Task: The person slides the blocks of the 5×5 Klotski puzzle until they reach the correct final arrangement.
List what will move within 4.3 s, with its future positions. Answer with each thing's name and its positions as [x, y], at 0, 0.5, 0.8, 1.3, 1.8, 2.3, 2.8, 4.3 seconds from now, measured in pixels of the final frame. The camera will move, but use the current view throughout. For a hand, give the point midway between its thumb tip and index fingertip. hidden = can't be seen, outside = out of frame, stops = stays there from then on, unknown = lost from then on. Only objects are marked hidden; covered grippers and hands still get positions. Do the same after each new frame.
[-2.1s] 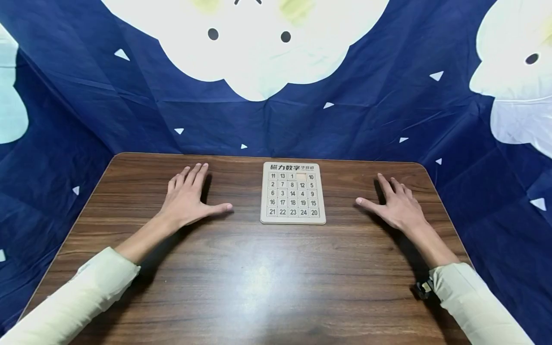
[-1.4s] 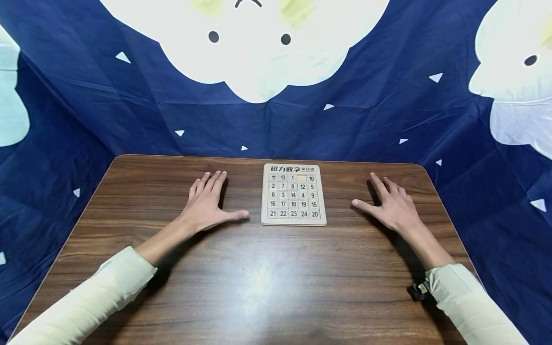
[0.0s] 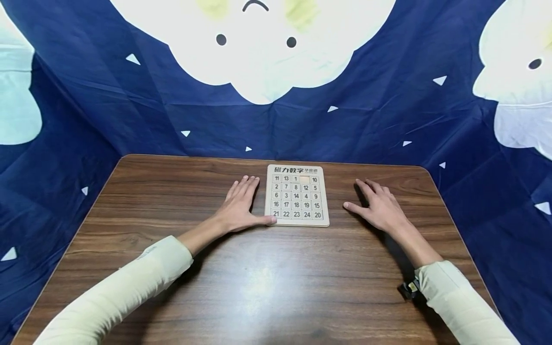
left hand: [259, 198] [270, 197] stops
right hand: [345, 191] [343, 190] [341, 190] [332, 189] [317, 192] [302, 194] [295, 196] [295, 185]

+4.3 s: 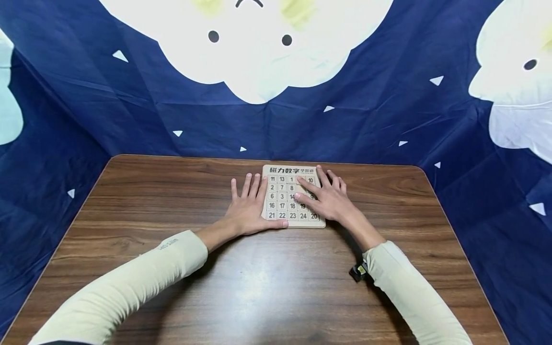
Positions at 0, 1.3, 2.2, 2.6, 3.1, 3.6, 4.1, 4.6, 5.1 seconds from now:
right hand: [291, 186] [290, 194] [293, 193] [292, 193] [280, 194] [273, 194] [281, 193] [271, 186] [271, 191]

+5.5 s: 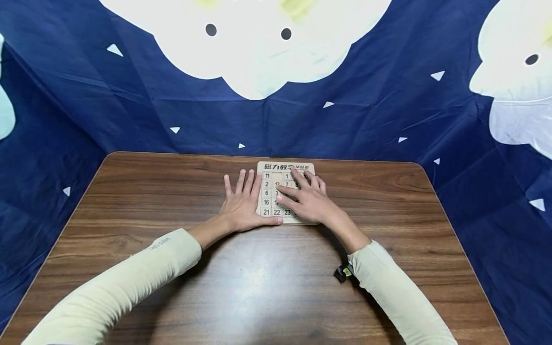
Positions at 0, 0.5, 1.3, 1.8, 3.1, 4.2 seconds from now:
right hand: [270, 192] [280, 181] [269, 181] [277, 187] stops

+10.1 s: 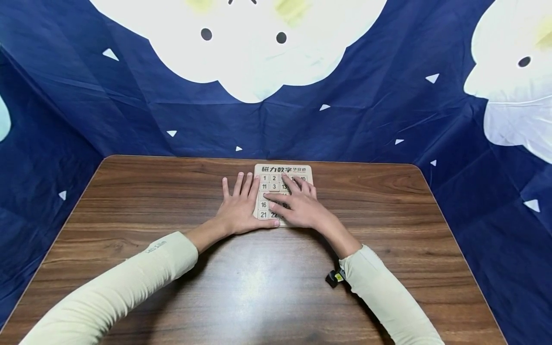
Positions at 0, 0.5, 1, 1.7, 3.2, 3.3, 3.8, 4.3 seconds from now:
right hand: [260, 200] [271, 200] [260, 191] [258, 191] [258, 184] [257, 183] [267, 193] [268, 186]

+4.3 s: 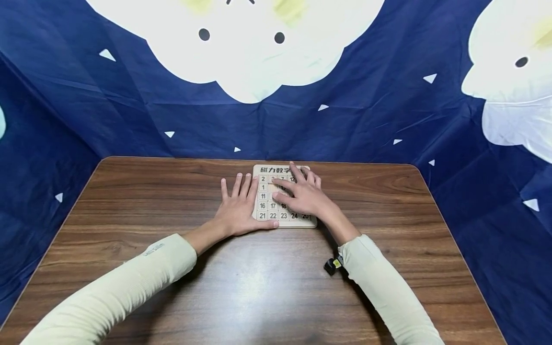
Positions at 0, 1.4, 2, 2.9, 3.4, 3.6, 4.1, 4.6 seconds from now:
right hand: [267, 187] [275, 191] [275, 198] [283, 189] [279, 192] [286, 197] [285, 190] [287, 203]

